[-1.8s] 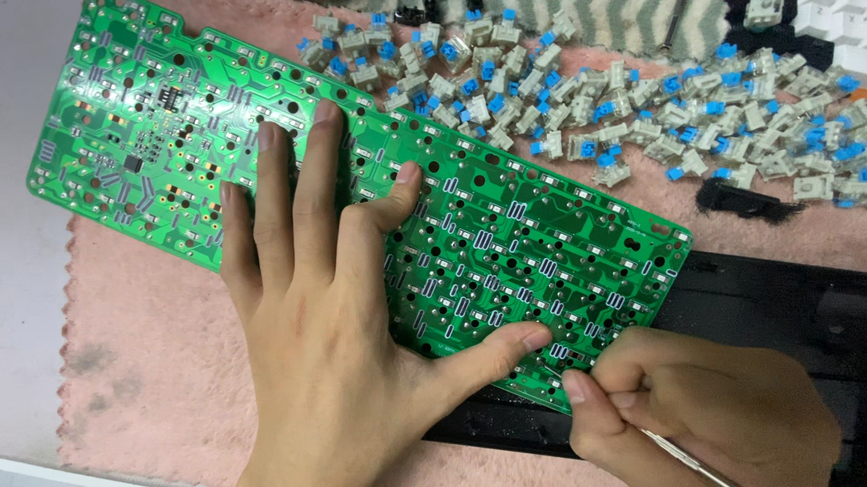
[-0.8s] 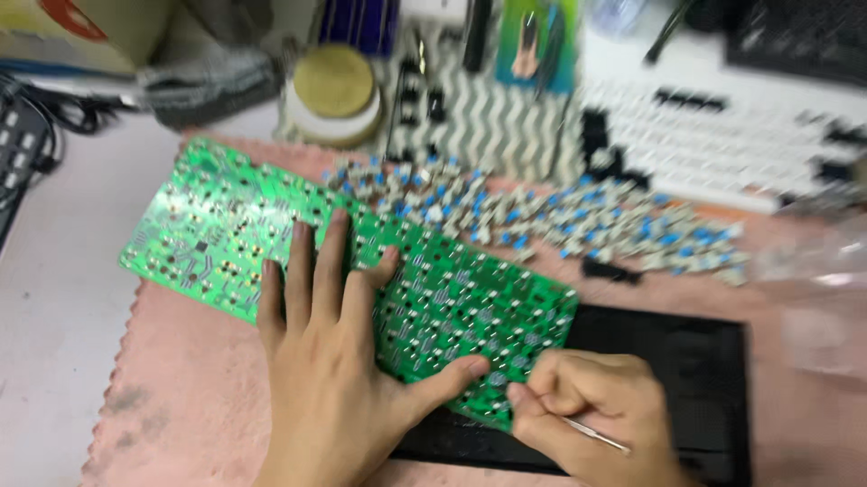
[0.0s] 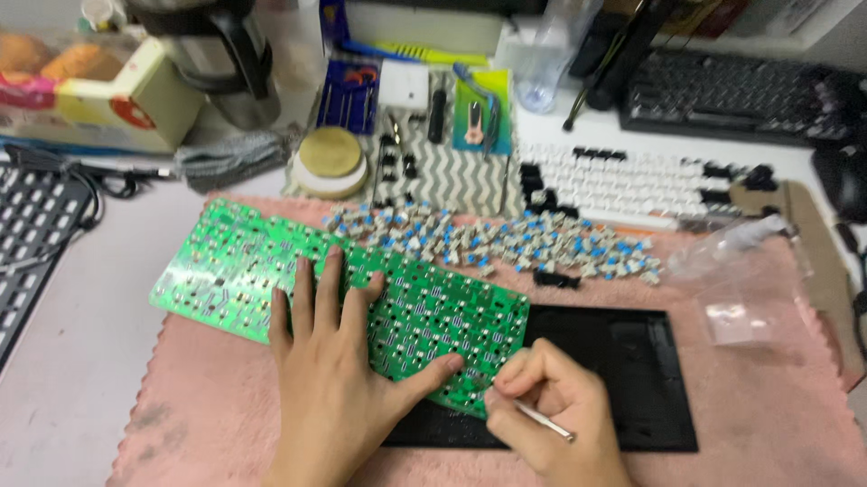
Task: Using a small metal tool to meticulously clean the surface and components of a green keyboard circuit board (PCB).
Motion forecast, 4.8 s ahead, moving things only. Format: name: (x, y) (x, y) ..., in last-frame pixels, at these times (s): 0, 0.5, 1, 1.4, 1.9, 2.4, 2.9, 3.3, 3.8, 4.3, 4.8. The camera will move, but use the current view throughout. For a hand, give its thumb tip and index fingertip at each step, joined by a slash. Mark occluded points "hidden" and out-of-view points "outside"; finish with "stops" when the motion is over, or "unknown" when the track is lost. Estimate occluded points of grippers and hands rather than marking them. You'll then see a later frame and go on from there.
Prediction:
green keyboard circuit board: (341, 306) (348, 300) (352, 295) (354, 290) (355, 292) (359, 294) (363, 291) (370, 294) stops
small metal screwdriver: (531, 413) (519, 432) (514, 432) (526, 450) (526, 449) (544, 455) (523, 439) (532, 472) (520, 438) (518, 433) (531, 470)
right hand: (487, 400)/(516, 399) (478, 404)/(520, 433) (488, 409)/(517, 435) (499, 414)/(530, 437) (494, 429)/(527, 448) (502, 441)/(539, 457) (495, 420)/(533, 430) (501, 458)/(537, 478) (496, 419)/(540, 435) (494, 415)/(540, 429) (504, 448)/(543, 479)

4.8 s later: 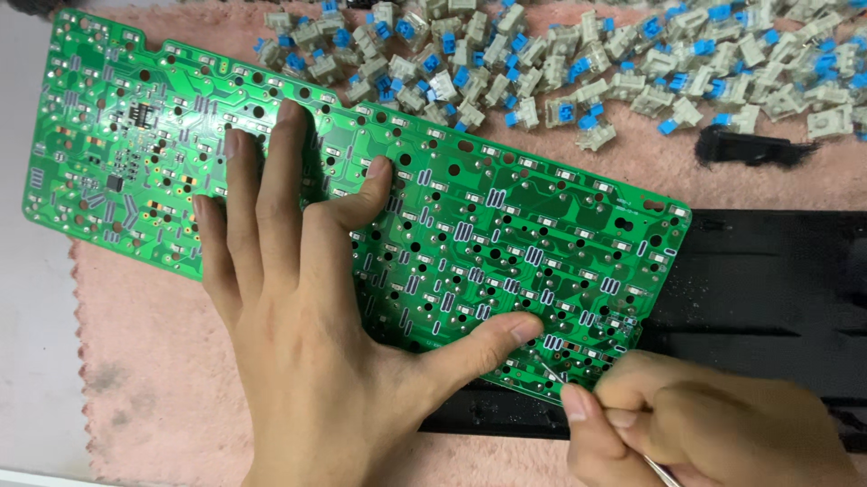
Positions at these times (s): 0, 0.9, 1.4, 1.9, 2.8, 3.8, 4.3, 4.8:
green keyboard circuit board: (345, 212) (342, 211) (340, 211) (339, 210) (304, 217) (283, 269) (286, 257) (286, 252)
small metal screwdriver: (623, 433) (624, 435) (626, 430) (627, 428) (777, 403) outside (737, 465) outside
small black brush: (752, 147) (752, 147) (752, 147) (752, 147) (752, 147) (772, 153) (582, 305) (569, 319)
left hand: (539, 325)/(377, 186) (541, 329)/(377, 180) (538, 325)/(374, 183) (535, 324)/(372, 180) (531, 331)/(367, 172) (538, 361)/(353, 206) (530, 332)/(344, 197) (531, 333)/(353, 196)
right hand: (583, 396)/(642, 448) (587, 384)/(648, 452) (587, 387)/(654, 446) (582, 390)/(640, 441) (705, 353)/(805, 400) (835, 231)/outside (596, 407)/outside (582, 448)/outside

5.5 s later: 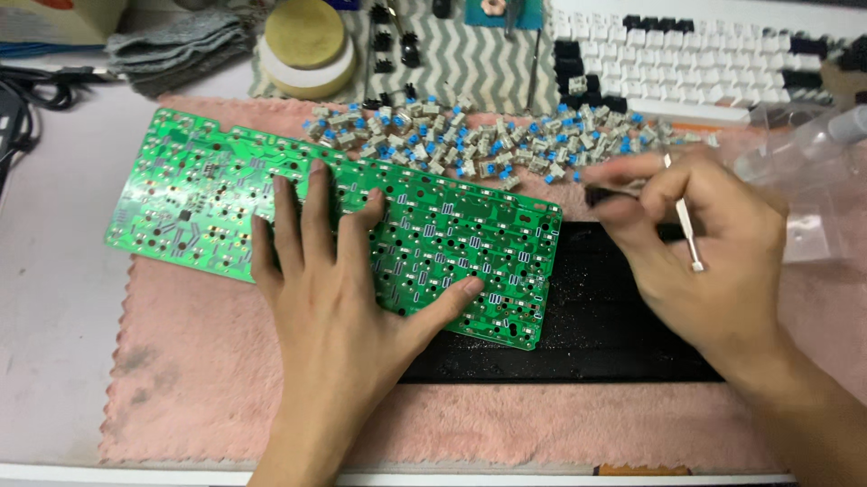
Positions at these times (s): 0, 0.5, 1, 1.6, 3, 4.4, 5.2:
green keyboard circuit board: (336, 223) (356, 216) (352, 209) (333, 214) (335, 218) (343, 219) (346, 220)
small metal screwdriver: (681, 212) (599, 292) (586, 327) (576, 327) (566, 326) (571, 329) (583, 329)
left hand: (475, 288)/(376, 201) (469, 275)/(403, 203) (481, 289)/(440, 219) (470, 274)/(428, 212) (474, 282)/(429, 223) stops
right hand: (606, 194)/(649, 230) (553, 297)/(568, 275) (548, 329)/(557, 312) (530, 333)/(540, 308) (528, 319)/(546, 317) (531, 320)/(555, 322) (533, 326)/(562, 322)

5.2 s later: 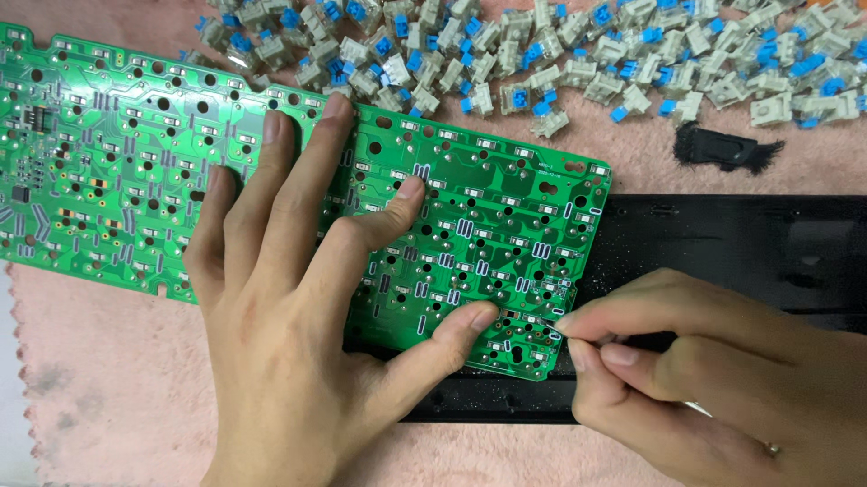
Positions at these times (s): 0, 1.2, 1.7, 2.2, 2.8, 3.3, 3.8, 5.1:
green keyboard circuit board: (263, 203) (274, 196) (280, 194) (267, 199) (197, 237) (170, 242) (180, 226) (246, 193)
small metal screwdriver: (661, 388) hidden hidden (667, 372) (772, 294) (776, 276) (739, 323) (695, 353)
left hand: (493, 306)/(421, 198) (493, 295)/(419, 198) (492, 293)/(418, 201) (492, 303)/(417, 201) (474, 337)/(403, 204) (461, 396)/(463, 244) (500, 371)/(562, 193) (504, 357)/(597, 163)

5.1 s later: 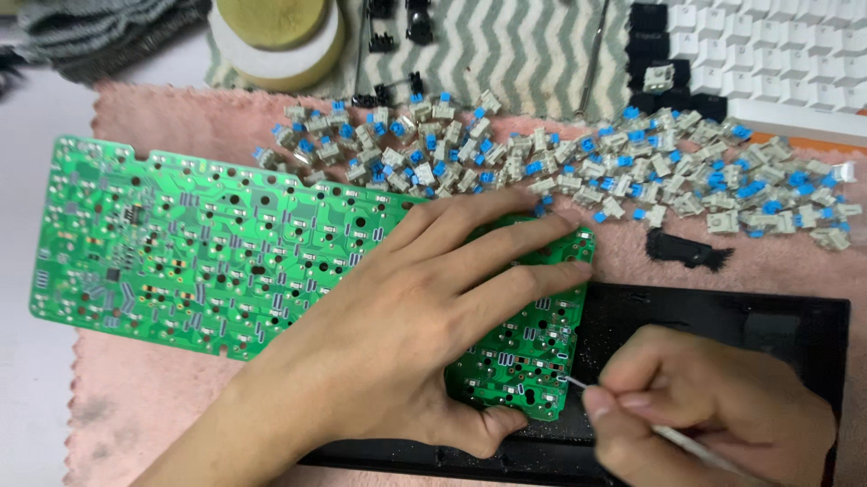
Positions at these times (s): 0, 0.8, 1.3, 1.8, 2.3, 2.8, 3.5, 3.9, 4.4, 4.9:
green keyboard circuit board: (312, 276) (412, 473) (469, 452) outside outside outside outside (566, 443) (573, 460) (565, 460)
small metal screwdriver: (667, 433) outside outside outside outside outside (575, 421) (524, 431) (522, 455) (526, 451)
left hand: (508, 424)/(586, 274) (665, 470)/(632, 264) (687, 395)/(616, 247) (639, 422)/(635, 276) (570, 293)/(525, 253) (518, 301)/(517, 350) (483, 481)/(472, 416) (467, 440)/(474, 401) outside/(496, 423) outside/(500, 424)
right hand: (590, 402)/(629, 416) (743, 434)/outside (822, 390)/outside (844, 379)/outside outside (724, 482)/outside (508, 403)/(558, 421) (471, 402)/(530, 443) (464, 400)/(527, 459) (465, 398)/(530, 463)

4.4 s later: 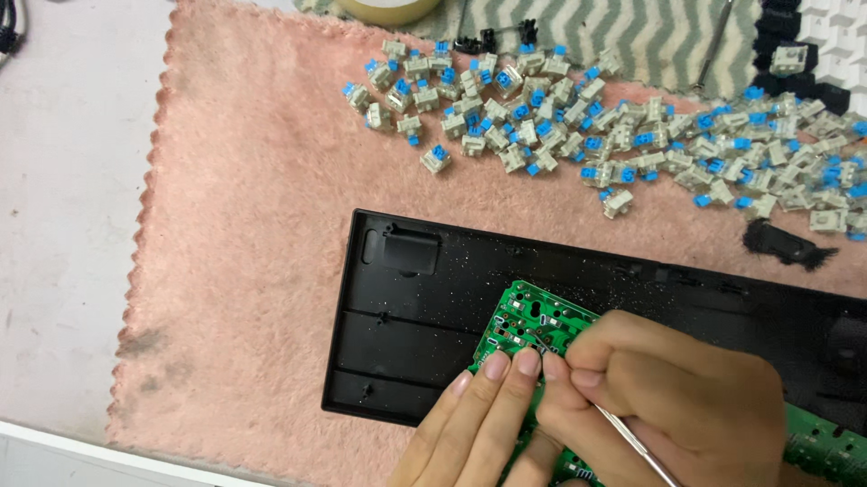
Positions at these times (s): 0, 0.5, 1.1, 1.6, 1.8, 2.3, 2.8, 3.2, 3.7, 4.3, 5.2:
green keyboard circuit board: (657, 430) (649, 430) (680, 441) (660, 397) (653, 392) (653, 400) (655, 402) (652, 402) (654, 401) (657, 403) (653, 408)
small metal screwdriver: (612, 419) (616, 417) (725, 390) (651, 384) (645, 380) (688, 329) (654, 372) (649, 382) (647, 390) (655, 393) (662, 399)
left hand: (573, 449)/(566, 389) (574, 467)/(570, 391) (598, 478)/(584, 388) (573, 378)/(566, 355) (572, 381)/(561, 350) (577, 392)/(578, 385) (576, 390)/(578, 382) (576, 386)/(575, 406) (582, 379)/(566, 418) (571, 386)/(566, 415) (586, 386)/(581, 399)
right hand: (546, 362)/(620, 423) (547, 360)/(621, 427) (627, 350)/(683, 372) (592, 337)/(632, 384) (596, 331)/(628, 372) (622, 303)/(675, 331) (598, 329)/(664, 383) (603, 270)/(644, 319) (598, 273)/(607, 325) (595, 326)/(607, 379) (592, 328)/(610, 387)

